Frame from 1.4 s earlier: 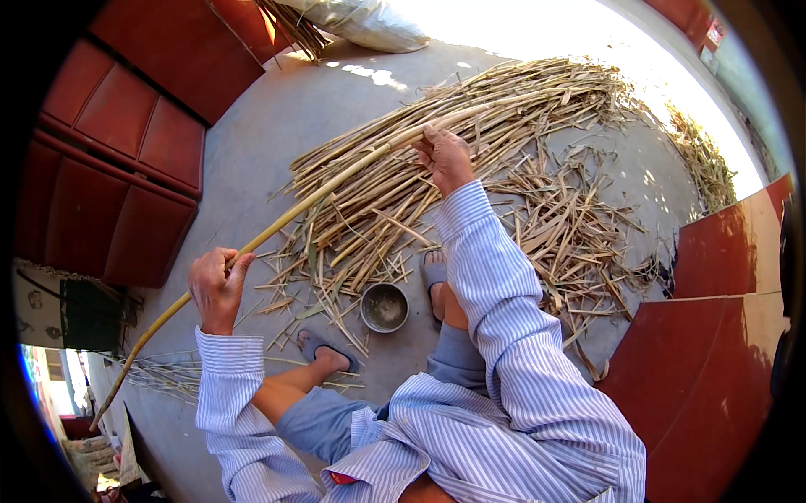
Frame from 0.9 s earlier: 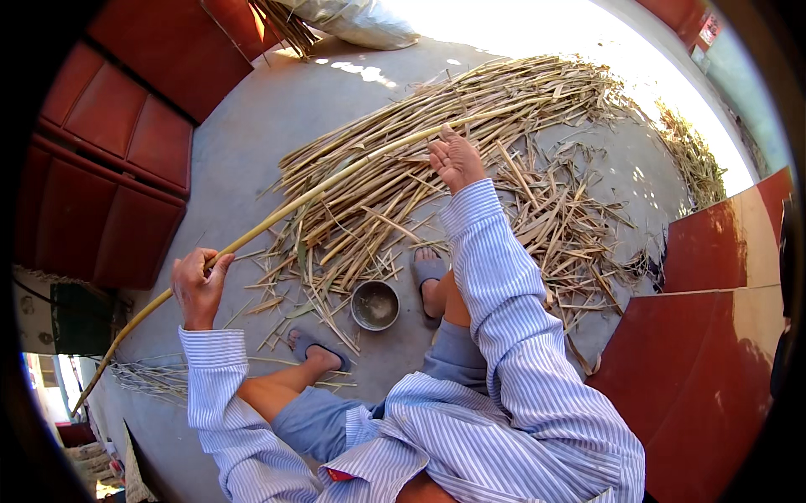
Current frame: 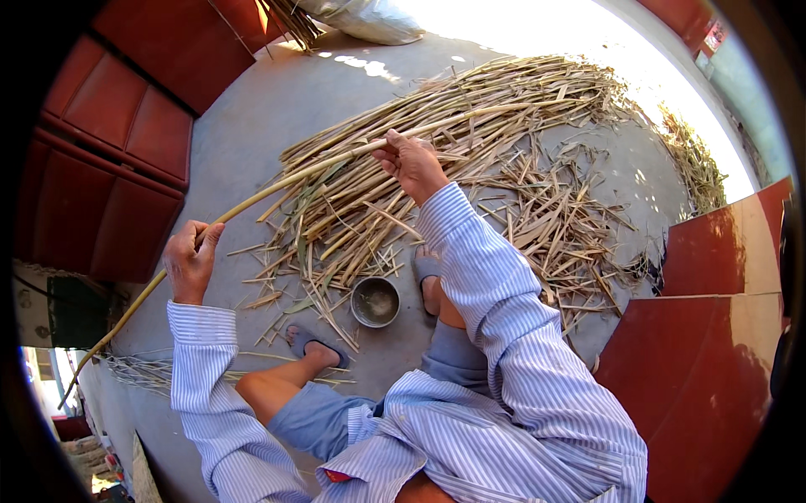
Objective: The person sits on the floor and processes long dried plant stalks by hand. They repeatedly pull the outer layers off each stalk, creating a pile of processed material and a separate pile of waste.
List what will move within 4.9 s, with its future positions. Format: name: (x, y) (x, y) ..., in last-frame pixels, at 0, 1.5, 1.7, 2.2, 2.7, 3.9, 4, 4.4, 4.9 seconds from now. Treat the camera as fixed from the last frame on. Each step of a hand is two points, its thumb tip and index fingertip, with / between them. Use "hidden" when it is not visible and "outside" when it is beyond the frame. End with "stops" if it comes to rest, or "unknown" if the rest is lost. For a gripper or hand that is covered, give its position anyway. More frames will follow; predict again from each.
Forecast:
long thin dried stalk: (309, 171) (304, 185) (299, 192) (324, 188) (339, 221) (324, 238) (320, 247) (297, 247) (290, 243)
left hand: (221, 224)/(207, 236) (266, 218)/(254, 227) (252, 239)/(247, 252) (273, 241)/(264, 241) (232, 302)/(223, 301) (230, 288)/(220, 287) (223, 294)/(213, 292) (245, 284)/(234, 286) (275, 271)/(264, 270)
right hand: (391, 129)/(382, 136) (355, 141)/(348, 145) (373, 126)/(366, 121) (409, 121)/(404, 124) (501, 121)/(497, 125) (564, 136)/(565, 141) (579, 145)/(576, 147) (587, 192)/(593, 179) (415, 230)/(426, 224)

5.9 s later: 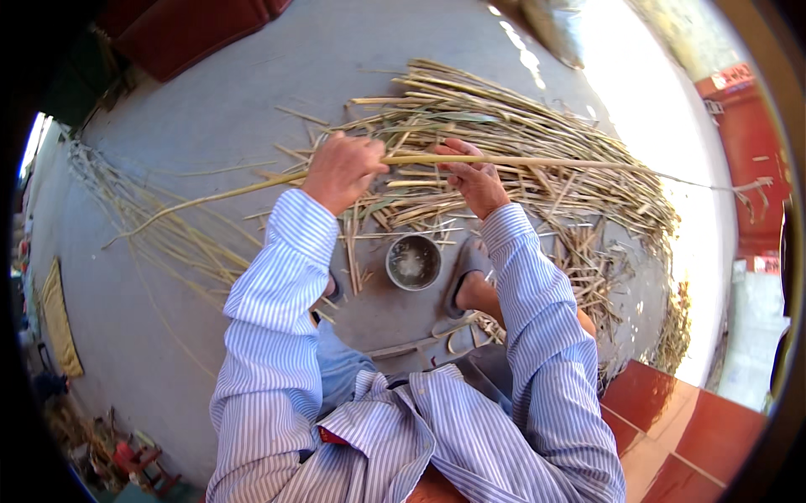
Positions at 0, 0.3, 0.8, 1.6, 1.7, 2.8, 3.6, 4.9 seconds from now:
long thin dried stalk: (409, 160) (440, 143) (435, 116) (463, 142) (462, 142) (464, 143) (471, 144) (480, 146)
left hand: (388, 169)/(375, 162) (378, 152)/(362, 146) (324, 138)/(314, 134) (304, 162)/(297, 154) (301, 162)/(294, 153) (417, 149)/(404, 146) (460, 152)/(439, 141) (463, 148)/(450, 145)
right hand: (454, 165)/(450, 147) (536, 142)/(529, 123) (586, 137)/(575, 140) (607, 148)/(599, 152) (604, 147)/(596, 151) (554, 140)/(545, 127) (538, 131)/(526, 139) (598, 153)/(585, 144)

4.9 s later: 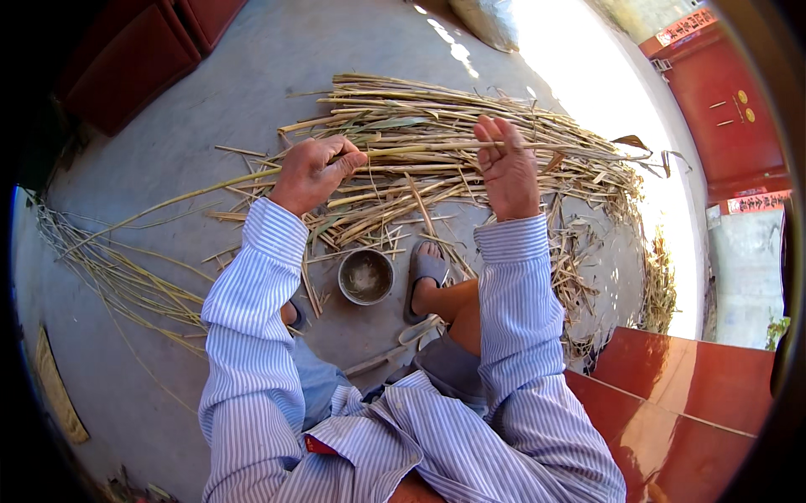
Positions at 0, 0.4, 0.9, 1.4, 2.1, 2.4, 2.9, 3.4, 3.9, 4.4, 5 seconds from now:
long thin dried stalk: (384, 151) (391, 141) (398, 136) (376, 125) (385, 139) (364, 122) (384, 153) (387, 157) (367, 177) (371, 182) (375, 188)
left hand: (366, 158)/(356, 157) (371, 151)/(356, 148) (363, 140)/(346, 148) (324, 139)/(311, 138) (362, 149)/(344, 147) (301, 133)/(284, 129) (377, 161)/(361, 165) (373, 165)/(357, 169) (338, 188)/(321, 188) (334, 200)/(315, 204) (363, 200)/(349, 190)
right hand: (513, 127)/(499, 121) (481, 125)/(476, 126) (493, 123)/(484, 122) (578, 149)/(572, 142) (506, 125)/(497, 128) (568, 147)/(559, 148) (544, 138)/(535, 142) (484, 126)/(477, 127) (567, 144)/(559, 148) (537, 140)/(526, 132) (522, 138)/(519, 150)

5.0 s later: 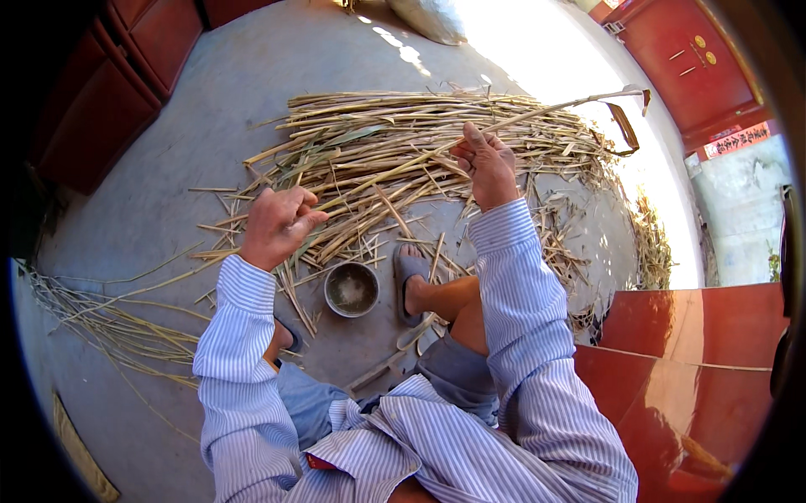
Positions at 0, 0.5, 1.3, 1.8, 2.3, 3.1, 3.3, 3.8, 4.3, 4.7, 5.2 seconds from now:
long thin dried stalk: (334, 201) (319, 213) (306, 219) (292, 220) (205, 268) (196, 165) (197, 217) (178, 247) (174, 288) (183, 327) (123, 342)
left hand: (324, 214)/(310, 208) (295, 226)/(286, 224) (278, 238)/(271, 234) (262, 241)/(258, 239) (263, 239)/(256, 233) (222, 205)/(219, 206) (223, 238)/(221, 238) (202, 261)/(201, 262) (195, 285)/(196, 281) (228, 259)/(223, 258) (268, 252)/(259, 250)
right hand: (469, 124)/(469, 136) (511, 127)/(505, 134) (453, 127)/(448, 130) (568, 142)/(558, 148) (486, 128)/(478, 118) (438, 213)/(432, 219) (399, 247)/(396, 253) (368, 267)/(365, 272) (349, 243)/(348, 248) (277, 288)/(276, 289) (165, 377)/(166, 372)

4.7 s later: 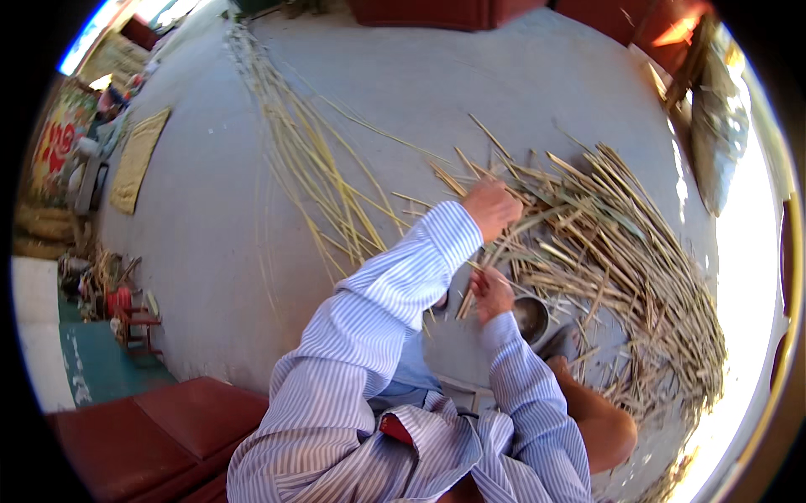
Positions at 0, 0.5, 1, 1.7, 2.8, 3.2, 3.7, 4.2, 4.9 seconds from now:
long thin dried stalk: (378, 207) (337, 168) hidden hidden hidden hidden hidden hidden hidden
long thick dried stalk: hidden hidden hidden (605, 299) (617, 263) (622, 246) (606, 243) (598, 254) (592, 254)
left hand: (499, 217)/(498, 213) (563, 264)/(563, 256) (561, 287)/(561, 280) (536, 295)/(549, 273) (589, 257)/(593, 239) (590, 235)/(582, 222) (597, 255)/(593, 238) (595, 271)/(592, 246) (594, 278)/(589, 253)
right hand: (489, 268)/(485, 266) (349, 239)/(344, 231) (533, 273)/(535, 270) (600, 309)/(596, 309) (622, 261)/(619, 257) (680, 283)/(674, 279) (675, 274)/(665, 276) (669, 281)/(660, 282) (669, 286)/(660, 288)

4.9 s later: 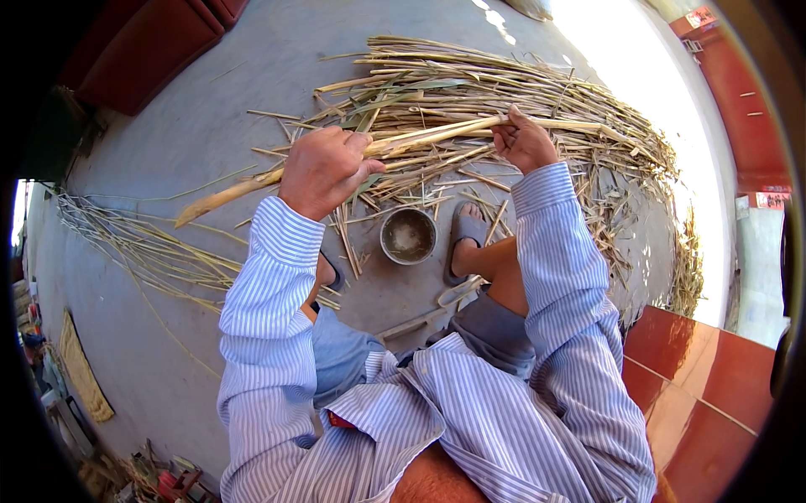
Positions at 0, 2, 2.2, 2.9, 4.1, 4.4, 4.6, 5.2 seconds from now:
long thick dried stalk: (428, 135) (425, 113) (389, 120) (322, 125) (349, 105) (302, 121) (299, 120) (363, 124)
left hand: (382, 168)/(360, 151) (372, 111)/(358, 107) (389, 129)/(369, 117) (400, 125)/(377, 116) (375, 125)/(345, 97) (363, 114)/(335, 114) (362, 123)/(338, 114) (255, 144)/(244, 139)
right hand: (511, 106)/(503, 115) (533, 97)/(528, 98) (524, 93)/(516, 93) (538, 100)/(531, 106) (535, 107)/(526, 102) (550, 116)/(538, 110) (551, 112)/(539, 110) (549, 106)/(541, 101)

